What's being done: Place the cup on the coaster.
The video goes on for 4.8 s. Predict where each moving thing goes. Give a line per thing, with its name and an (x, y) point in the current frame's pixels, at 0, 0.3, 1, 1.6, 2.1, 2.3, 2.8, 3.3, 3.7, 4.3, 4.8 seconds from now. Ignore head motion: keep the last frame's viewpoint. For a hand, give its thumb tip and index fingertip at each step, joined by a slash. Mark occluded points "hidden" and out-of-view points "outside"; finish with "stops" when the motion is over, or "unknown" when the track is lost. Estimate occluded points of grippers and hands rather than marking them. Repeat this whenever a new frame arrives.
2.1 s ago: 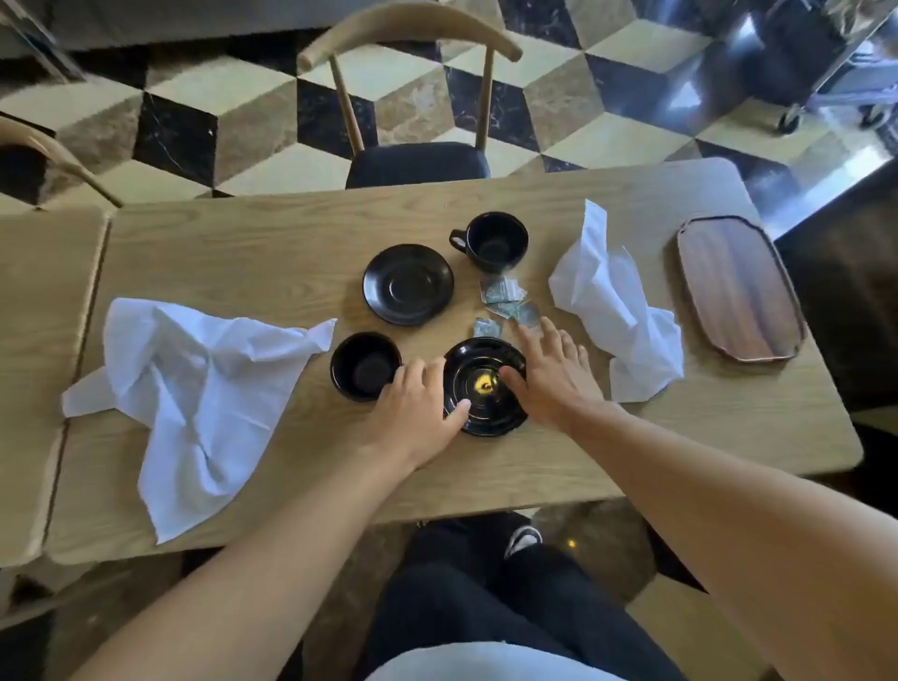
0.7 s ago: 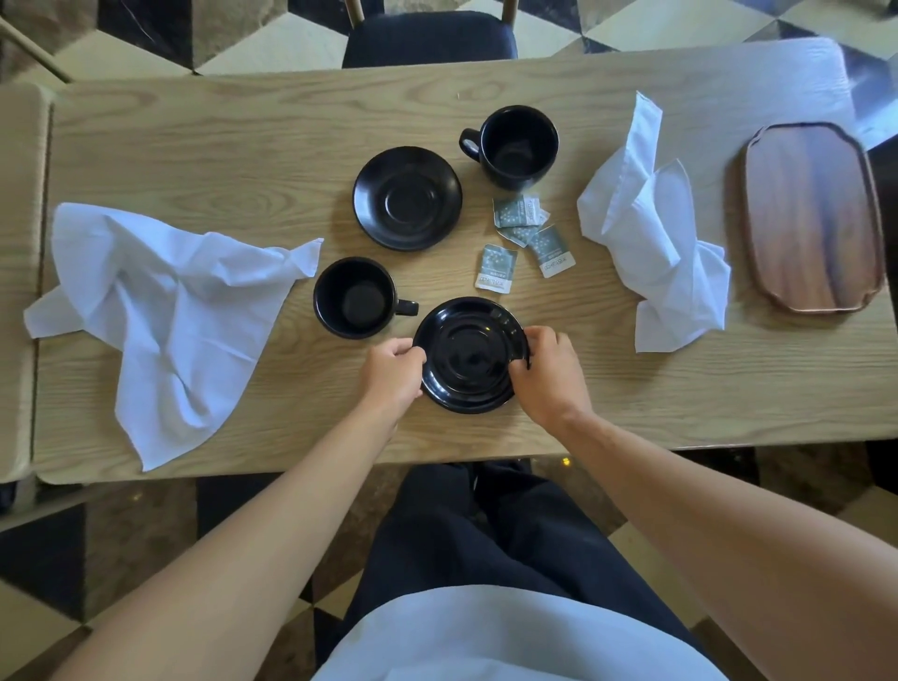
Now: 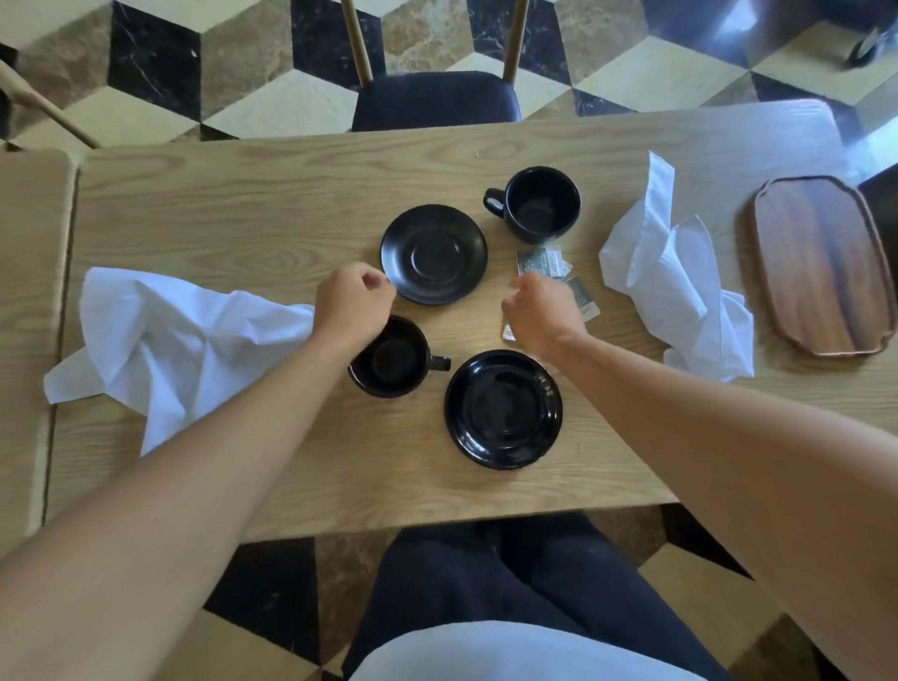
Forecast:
matte black saucer: (434, 254) (433, 252) (391, 189) (457, 150) (461, 175) (463, 181) stops
black cup: (540, 205) (540, 205) (540, 205) (540, 205) (540, 205) (540, 205) (540, 205) (548, 221) (530, 167) (463, 160) (464, 162)
left hand: (383, 284)/(391, 287) (376, 261)/(377, 259) (336, 183)/(345, 192) (397, 171)/(413, 161) (399, 188)/(416, 181) (402, 190)/(420, 182) (432, 177)/(441, 180) (498, 218)/(507, 215) (478, 177)/(484, 165) (418, 177)/(426, 168) (413, 180)/(422, 161)
right hand: (515, 297)/(507, 296) (487, 261)/(500, 254) (435, 178)/(437, 193) (515, 139)/(511, 144) (515, 166)/(518, 173) (517, 174)/(519, 184) (569, 149)/(574, 178) (585, 220)/(582, 241) (569, 149)/(566, 184) (497, 136)/(494, 162) (502, 137)/(500, 169)

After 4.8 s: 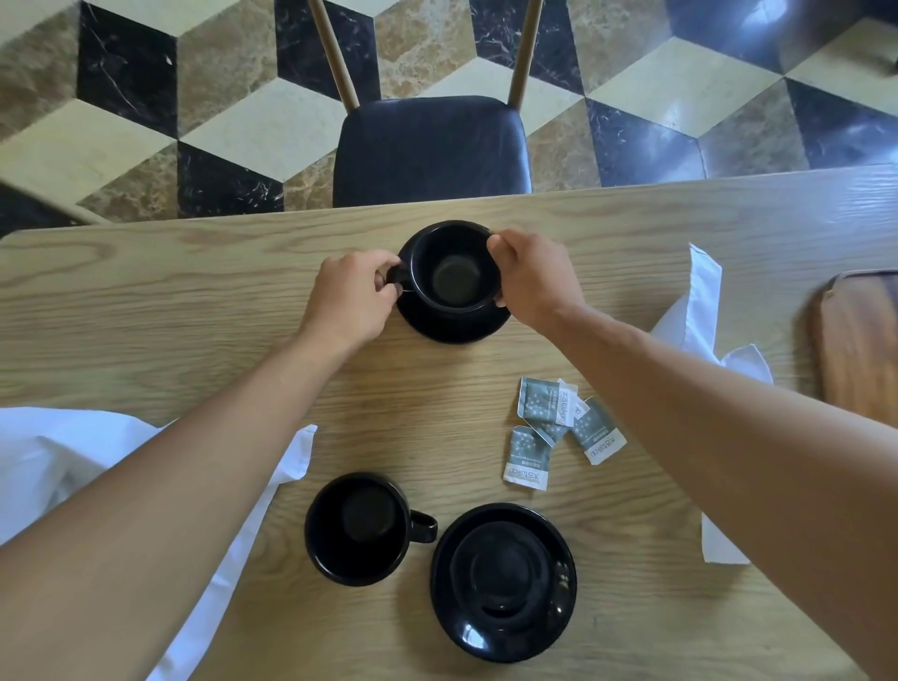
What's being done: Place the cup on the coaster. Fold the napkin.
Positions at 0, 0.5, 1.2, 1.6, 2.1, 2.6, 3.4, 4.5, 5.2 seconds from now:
black cup: (358, 528) (358, 528) (407, 550) (494, 590) (499, 595) (495, 605) (488, 608) stops
left hand: (391, 285)/(402, 259) (316, 423)/(318, 447) (360, 529)/(383, 557) (437, 570)/(475, 573) (446, 574)/(473, 567) (442, 577)/(465, 559) (434, 581)/(456, 569) (378, 569)/(397, 572) outside
right hand: (503, 237)/(500, 272) (431, 428)/(448, 467) (461, 512)/(466, 565) (542, 554)/(527, 586) (546, 563)/(528, 573) (544, 582)/(549, 625) (533, 573)/(534, 611) (607, 516)/(563, 501) (267, 582)/(275, 573)

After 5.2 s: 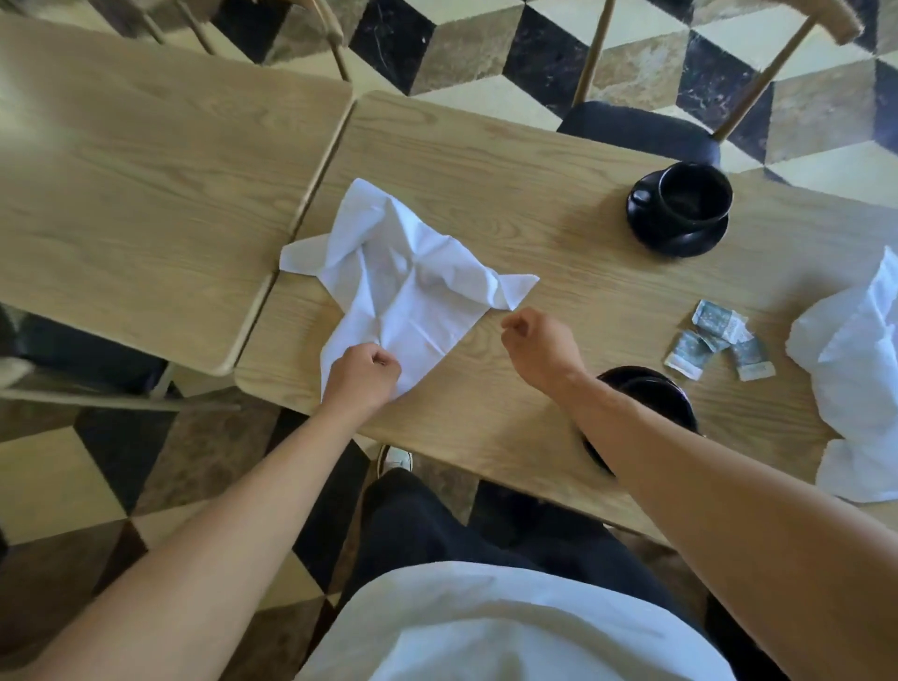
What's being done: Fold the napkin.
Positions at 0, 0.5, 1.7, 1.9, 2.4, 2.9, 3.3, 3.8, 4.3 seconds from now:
white cloth napkin: (400, 281) (389, 292) (353, 228) (305, 155) (332, 72) outside (376, 30) (358, 327) (377, 325)
left hand: (385, 368)/(392, 371) (325, 427)/(330, 403) (265, 162)/(270, 167) outside outside outside outside (198, 280)/(202, 296) (256, 238)/(254, 255)
right hand: (505, 333)/(501, 338) (397, 379)/(407, 360) (362, 248)/(378, 276) (397, 180)/(421, 219) (532, 25)/outside outside outside/(638, 18) (507, 365)/(504, 401) (534, 328)/(522, 339)

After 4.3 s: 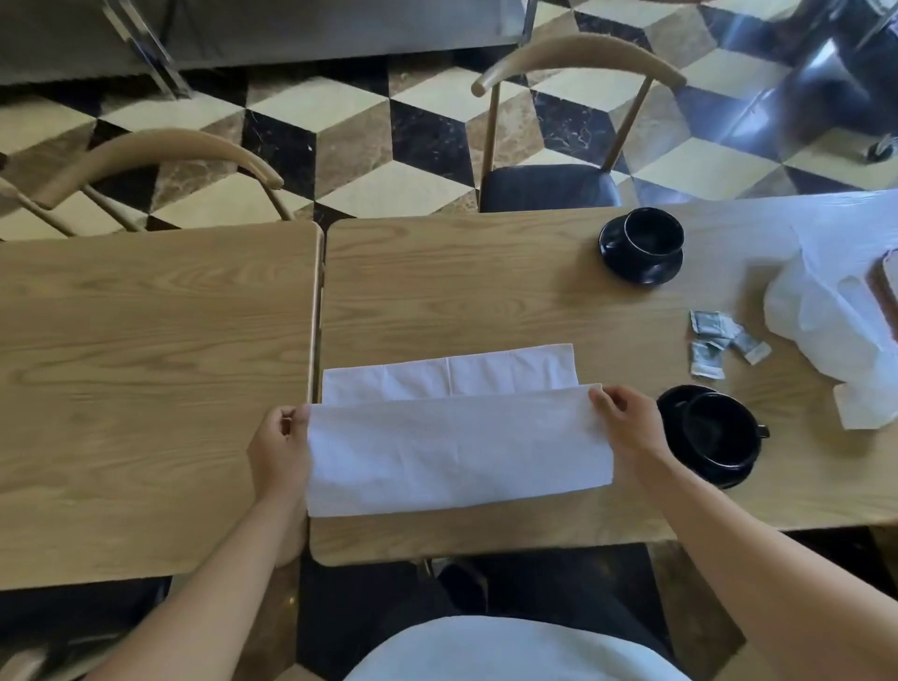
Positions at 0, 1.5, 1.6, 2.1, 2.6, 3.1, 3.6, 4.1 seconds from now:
white cloth napkin: (457, 442) (458, 411) (456, 410) (457, 414) (457, 413) (458, 407) (477, 428) (495, 302)
left hand: (306, 405)/(308, 422) (324, 385)/(305, 386) (353, 408)/(331, 389) (383, 470)/(356, 430) (399, 475)/(358, 433) (528, 440)/(542, 435) (573, 411)/(576, 403) (487, 168)/(477, 168)
right hand: (597, 390)/(590, 404) (553, 351)/(566, 345) (506, 376)/(514, 356) (395, 464)/(398, 423) (534, 440)/(544, 400) (593, 450)/(605, 444) (595, 432)/(597, 440) (584, 227)/(582, 233)

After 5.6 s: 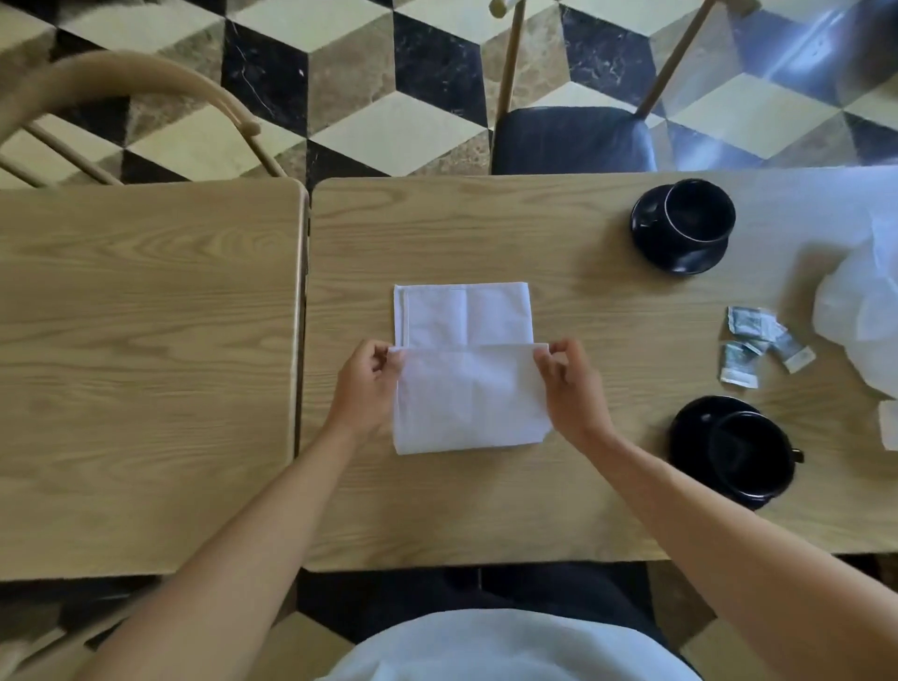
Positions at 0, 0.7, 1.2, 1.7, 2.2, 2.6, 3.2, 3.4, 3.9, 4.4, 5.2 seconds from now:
white cloth napkin: (467, 379) (467, 350) (467, 351) (466, 351) (466, 347) (459, 351) (460, 351) (459, 349) (460, 351) (460, 350) (459, 339)
left hand: (405, 351)/(399, 362) (407, 289)/(404, 291) (407, 294)/(407, 291) (395, 292)/(396, 290) (431, 308)/(426, 279) (474, 370)/(442, 322) (466, 386)/(427, 339) (465, 388)/(426, 341) (470, 337)/(446, 296) (401, 427)/(397, 412) (380, 332)/(380, 338)
right hand: (540, 349)/(541, 361) (527, 289)/(531, 292) (524, 291)/(521, 280) (518, 283)/(519, 278) (483, 311)/(486, 286) (469, 340)/(469, 301) (477, 376)/(491, 327) (476, 380)/(491, 329) (481, 324)/(499, 279) (530, 417)/(529, 402) (538, 322)/(535, 325)

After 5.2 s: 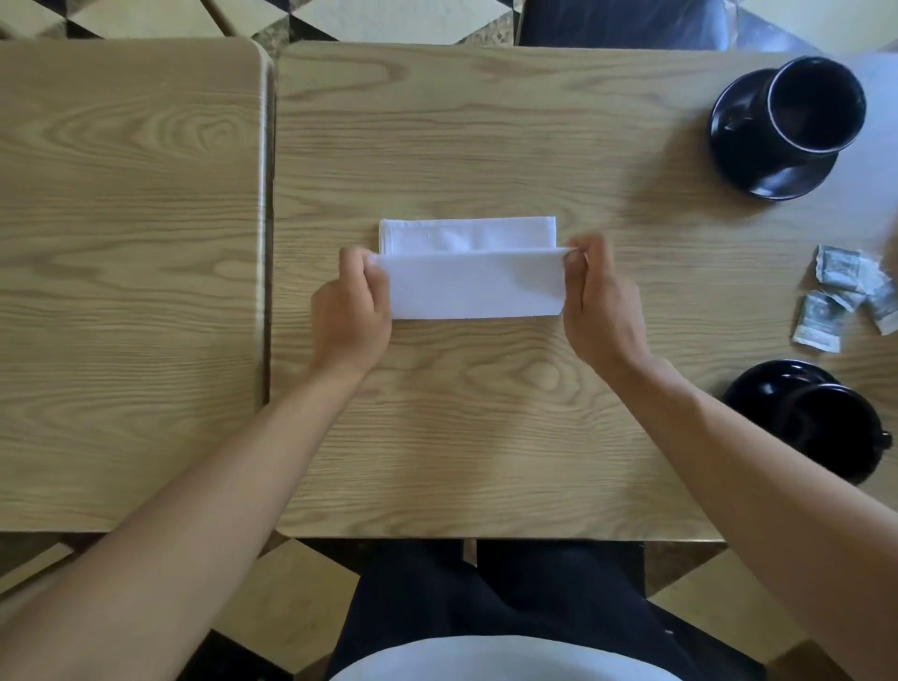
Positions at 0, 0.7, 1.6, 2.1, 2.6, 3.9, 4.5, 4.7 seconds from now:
white cloth napkin: (470, 274) (471, 265) (471, 269) (475, 271) (493, 291) (464, 377) (451, 404) (454, 411)
left hand: (366, 261)/(367, 268) (370, 228)/(363, 235) (455, 276)/(408, 217) (449, 296)/(423, 250) (516, 379)/(502, 299) (427, 385)/(399, 355) (432, 420)/(427, 357) (428, 422)/(433, 375)
right hand: (577, 256)/(571, 259) (565, 221)/(572, 222) (505, 267)/(536, 206) (518, 247)/(525, 218) (545, 306)/(537, 270) (492, 388)/(514, 372) (477, 416)/(505, 363) (481, 434)/(494, 355)

